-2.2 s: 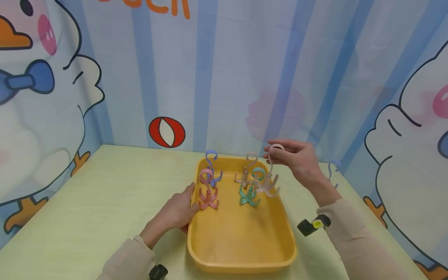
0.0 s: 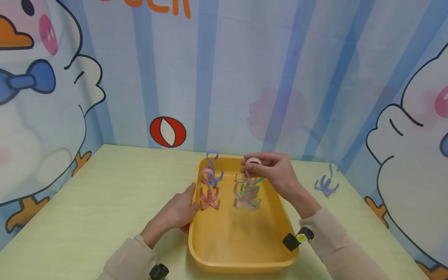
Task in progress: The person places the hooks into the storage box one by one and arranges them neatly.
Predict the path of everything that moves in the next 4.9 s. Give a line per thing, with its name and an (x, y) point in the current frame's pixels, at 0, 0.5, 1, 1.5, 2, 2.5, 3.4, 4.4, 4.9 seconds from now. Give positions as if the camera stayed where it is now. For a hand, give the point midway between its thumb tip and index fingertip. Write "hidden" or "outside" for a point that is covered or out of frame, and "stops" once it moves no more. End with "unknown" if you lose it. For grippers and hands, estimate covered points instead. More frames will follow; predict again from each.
beige plastic hook: (248, 191) (241, 195) (236, 198) (231, 201) (228, 204) (223, 207) (215, 214) (209, 217) (209, 217)
right hand: (244, 161) (239, 165) (232, 170) (228, 174) (225, 176) (220, 181) (210, 187) (204, 192) (211, 185)

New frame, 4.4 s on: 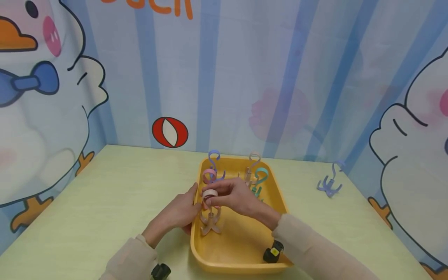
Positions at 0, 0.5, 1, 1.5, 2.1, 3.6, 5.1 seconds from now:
right hand: (206, 192) (213, 185) (224, 177) (241, 167) (262, 162) (297, 160) (321, 161)

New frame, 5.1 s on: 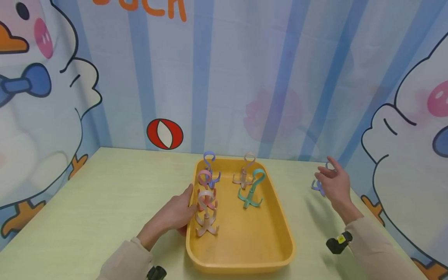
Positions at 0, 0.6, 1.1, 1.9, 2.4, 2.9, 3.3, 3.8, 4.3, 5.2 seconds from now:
periwinkle blue plastic hook: (320, 184) (320, 184) (320, 184) (320, 184) (320, 184) (320, 184) (325, 182) (324, 181) (322, 183) (307, 180)
right hand: (315, 161) (321, 164) (327, 166) (325, 167) (325, 165) (324, 163) (322, 163) (321, 163) (317, 164) (303, 161)

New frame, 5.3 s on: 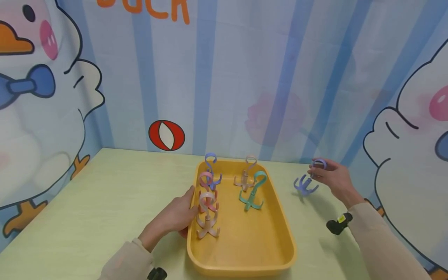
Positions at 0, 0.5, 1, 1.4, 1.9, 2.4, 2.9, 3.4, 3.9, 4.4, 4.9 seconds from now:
periwinkle blue plastic hook: (308, 182) (307, 181) (306, 180) (306, 179) (304, 178) (300, 179) (297, 178) (293, 178) (289, 180) (286, 182) (285, 184)
right hand: (304, 163) (303, 162) (302, 161) (300, 160) (298, 159) (295, 159) (293, 157) (288, 157) (284, 158) (282, 159) (280, 161)

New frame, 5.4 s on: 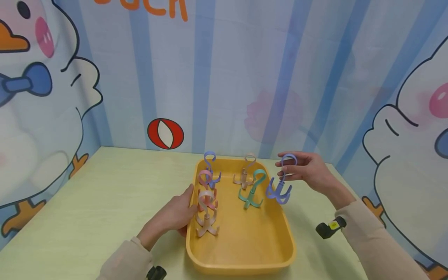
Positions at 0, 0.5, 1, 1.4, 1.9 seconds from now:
periwinkle blue plastic hook: (281, 185) (276, 189) (272, 194) (268, 200) (264, 209)
right hand: (276, 161) (272, 165) (268, 169) (264, 176) (259, 185)

